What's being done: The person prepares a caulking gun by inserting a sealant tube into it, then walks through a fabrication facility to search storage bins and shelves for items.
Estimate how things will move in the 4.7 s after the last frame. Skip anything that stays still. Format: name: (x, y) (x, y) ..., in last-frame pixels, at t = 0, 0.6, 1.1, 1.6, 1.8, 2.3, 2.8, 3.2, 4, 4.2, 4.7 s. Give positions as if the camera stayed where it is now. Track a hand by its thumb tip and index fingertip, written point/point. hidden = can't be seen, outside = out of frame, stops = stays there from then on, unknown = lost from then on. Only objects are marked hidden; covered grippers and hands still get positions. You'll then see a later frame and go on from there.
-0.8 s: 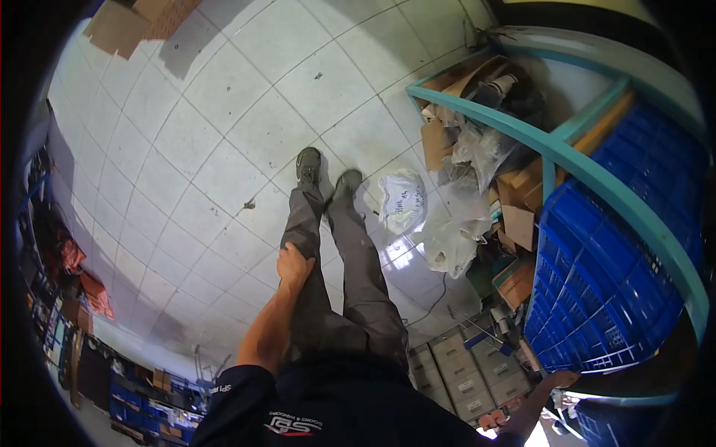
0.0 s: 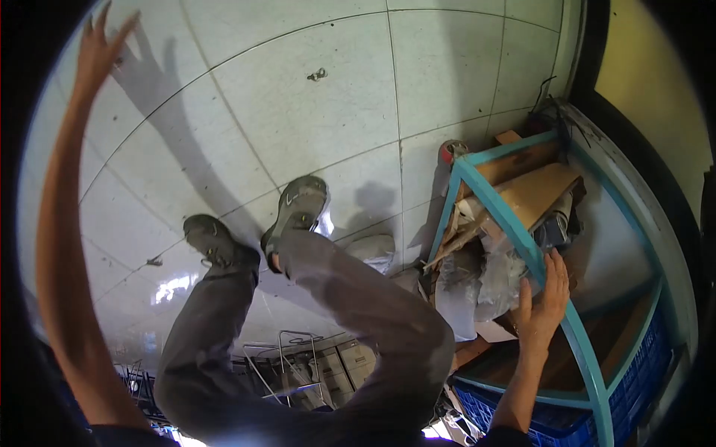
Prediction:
white plastic sealant nozzle: hidden hidden hidden hidden (423, 229) hidden hidden hidden (419, 269) (373, 427) hidden
white plastic sealant nozzle: hidden hidden hidden hidden hidden hidden hidden hidden (390, 271) (330, 430) hidden
right hand: (527, 284)/(548, 261) (517, 237)/(535, 237) (419, 203)/(433, 197) unknown

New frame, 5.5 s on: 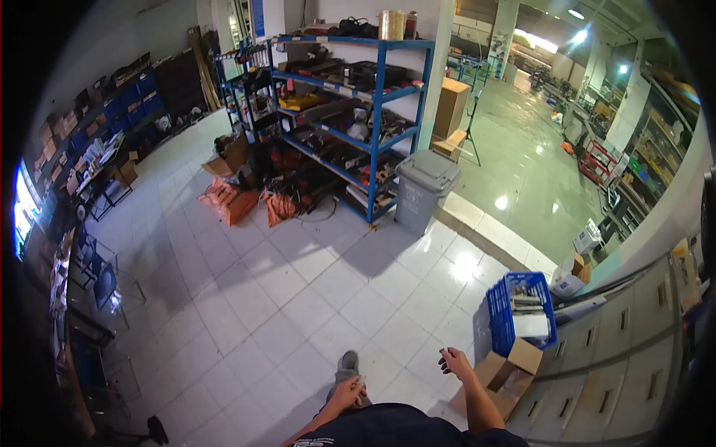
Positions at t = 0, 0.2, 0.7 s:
white plastic sealant nozzle: (444, 353) (460, 330) hidden
white plastic sealant nozzle: (360, 383) (356, 240) (391, 38)
left hand: (359, 382)/(364, 385) (356, 237)/(359, 244) (388, 41)/(386, 40)
right hand: (445, 357)/(442, 359) (457, 334)/(458, 331) (491, 285)/(490, 286)

